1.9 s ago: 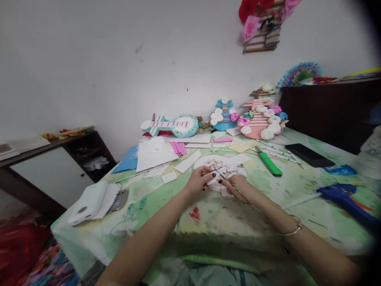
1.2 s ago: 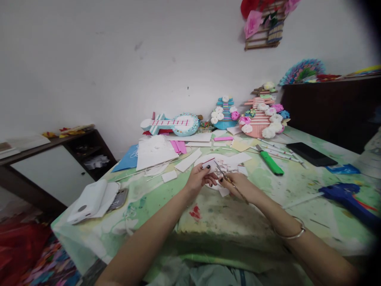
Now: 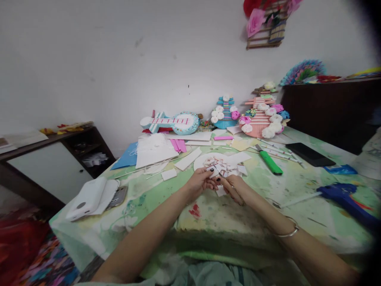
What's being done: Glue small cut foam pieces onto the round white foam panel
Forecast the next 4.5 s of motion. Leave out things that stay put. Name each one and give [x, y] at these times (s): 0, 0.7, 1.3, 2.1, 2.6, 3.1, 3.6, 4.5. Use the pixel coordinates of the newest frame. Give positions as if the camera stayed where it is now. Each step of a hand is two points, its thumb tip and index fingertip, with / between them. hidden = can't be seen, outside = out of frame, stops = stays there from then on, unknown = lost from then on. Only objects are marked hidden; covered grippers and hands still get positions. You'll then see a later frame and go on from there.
gold-handled scissors: [227, 183] [235, 186] [235, 182] [233, 178] [230, 177] [233, 173] [228, 177] [226, 180]
small white foam piece: [214, 172] [209, 169] [202, 164] [217, 171] [216, 171] [204, 162] [211, 163] [217, 166]
left hand: [216, 171]/[216, 176] [213, 172]/[208, 175] [204, 166]/[201, 170] [219, 174]/[217, 177] [216, 174]/[212, 180] [206, 164]/[204, 168] [213, 165]/[210, 169] [218, 170]/[215, 174]
right hand: [215, 179]/[227, 192] [224, 174]/[232, 194] [228, 165]/[230, 187] [220, 178]/[223, 183] [220, 178]/[223, 182] [223, 174]/[226, 177] [218, 178]/[218, 172] [217, 178]/[224, 186]

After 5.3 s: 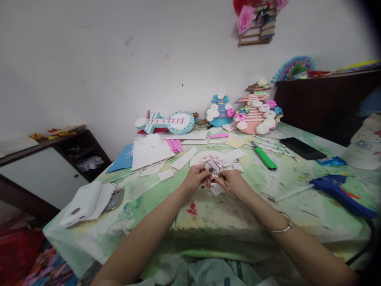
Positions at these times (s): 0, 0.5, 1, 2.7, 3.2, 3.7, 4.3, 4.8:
gold-handled scissors: [221, 179] [224, 178] [223, 174] [270, 173] stops
blue hot glue gun: [338, 190] [338, 190] [338, 190] hidden hidden [337, 177] [238, 143] [235, 158]
round white foam panel: [212, 164] [212, 164] [212, 164] [212, 164] [212, 164] [216, 167] [219, 178] [221, 180]
left hand: [214, 170]/[212, 176] [214, 172]/[212, 178] [211, 170]/[209, 174] [202, 166]/[203, 162] [196, 162]/[195, 160] [205, 157]/[202, 153] [199, 168]/[195, 165] [205, 188]/[203, 183]

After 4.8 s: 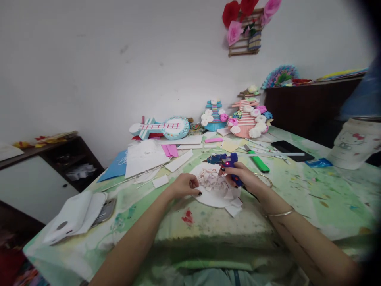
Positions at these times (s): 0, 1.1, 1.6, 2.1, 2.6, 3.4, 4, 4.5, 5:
blue hot glue gun: [226, 163] [226, 166] [226, 165] [228, 164] [227, 165] [227, 166] [225, 169] stops
small white foam piece: hidden [196, 176] [196, 176] [193, 182] [193, 184] [195, 178] [198, 176] [197, 172] [198, 175]
left hand: [200, 194]/[198, 189] [197, 179]/[199, 175] [196, 177]/[199, 179] [194, 183]/[193, 182] [187, 184]/[195, 183] [196, 183]/[195, 177] [199, 182]/[199, 172] [197, 178]/[195, 168] [199, 182]/[198, 171]
right hand: [223, 170]/[222, 174] [221, 174]/[224, 179] [221, 172]/[224, 177] [222, 172]/[225, 177] [222, 173]/[226, 178] [222, 174]/[225, 180] stops

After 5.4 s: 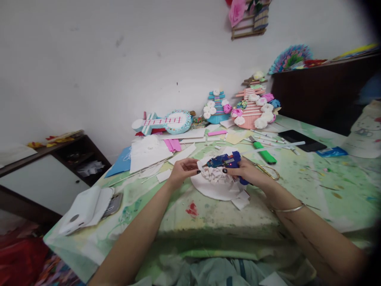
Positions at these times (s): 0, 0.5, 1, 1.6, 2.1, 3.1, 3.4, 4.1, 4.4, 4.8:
blue hot glue gun: [227, 162] [228, 162] [234, 155] [235, 154] [236, 153] [240, 150] [240, 151] [218, 197] [215, 196] [215, 197]
small white foam piece: [200, 166] [200, 167] [203, 174] [206, 176] [205, 174] [204, 174] [204, 173] [205, 174] stops
left hand: [199, 172]/[199, 162] [200, 172]/[199, 163] [202, 178]/[201, 175] [208, 177]/[203, 177] [206, 176]/[200, 177] [207, 176]/[201, 178] [207, 174]/[200, 177] [207, 168]/[197, 172] [209, 172]/[197, 174] [208, 172]/[200, 173]
right hand: [224, 171]/[231, 174] [224, 170]/[230, 173] [228, 162]/[236, 171] [229, 161]/[236, 169] [230, 159]/[233, 167] [234, 156]/[233, 163] [233, 156]/[232, 162] [224, 204]/[222, 198] [221, 204]/[220, 197] [219, 204]/[219, 197]

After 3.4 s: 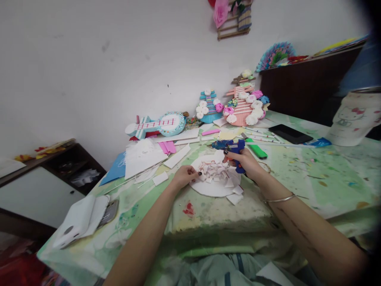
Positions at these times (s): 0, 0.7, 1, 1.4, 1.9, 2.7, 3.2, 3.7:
blue hot glue gun: [232, 149] [214, 194] [211, 195] [210, 196] [219, 196] [206, 196] stops
left hand: [201, 173]/[196, 177] [202, 168]/[192, 172] [204, 171]/[193, 174] [202, 171]/[195, 173] [198, 177]/[203, 173] stops
right hand: [225, 154]/[225, 160] [219, 201]/[217, 196] [216, 201]/[215, 195] [215, 202]/[214, 195] [220, 203]/[222, 197] [212, 200]/[212, 196] [213, 199]/[210, 197] [216, 197]/[212, 198]

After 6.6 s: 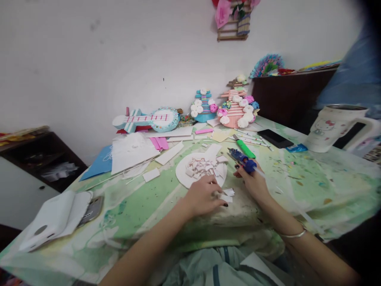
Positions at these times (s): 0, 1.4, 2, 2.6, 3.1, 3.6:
blue hot glue gun: [243, 161] [222, 164] [222, 168] [223, 173] stops
small white foam piece: [228, 193] [209, 177] [209, 175] [198, 166] [194, 163] [191, 161]
left hand: [225, 203]/[222, 196] [210, 179]/[210, 172] [205, 179]/[207, 175] [198, 168]/[199, 163] [196, 166]/[196, 161] [193, 164]/[191, 158]
right hand: [238, 165]/[239, 164] [212, 173]/[215, 171] unknown

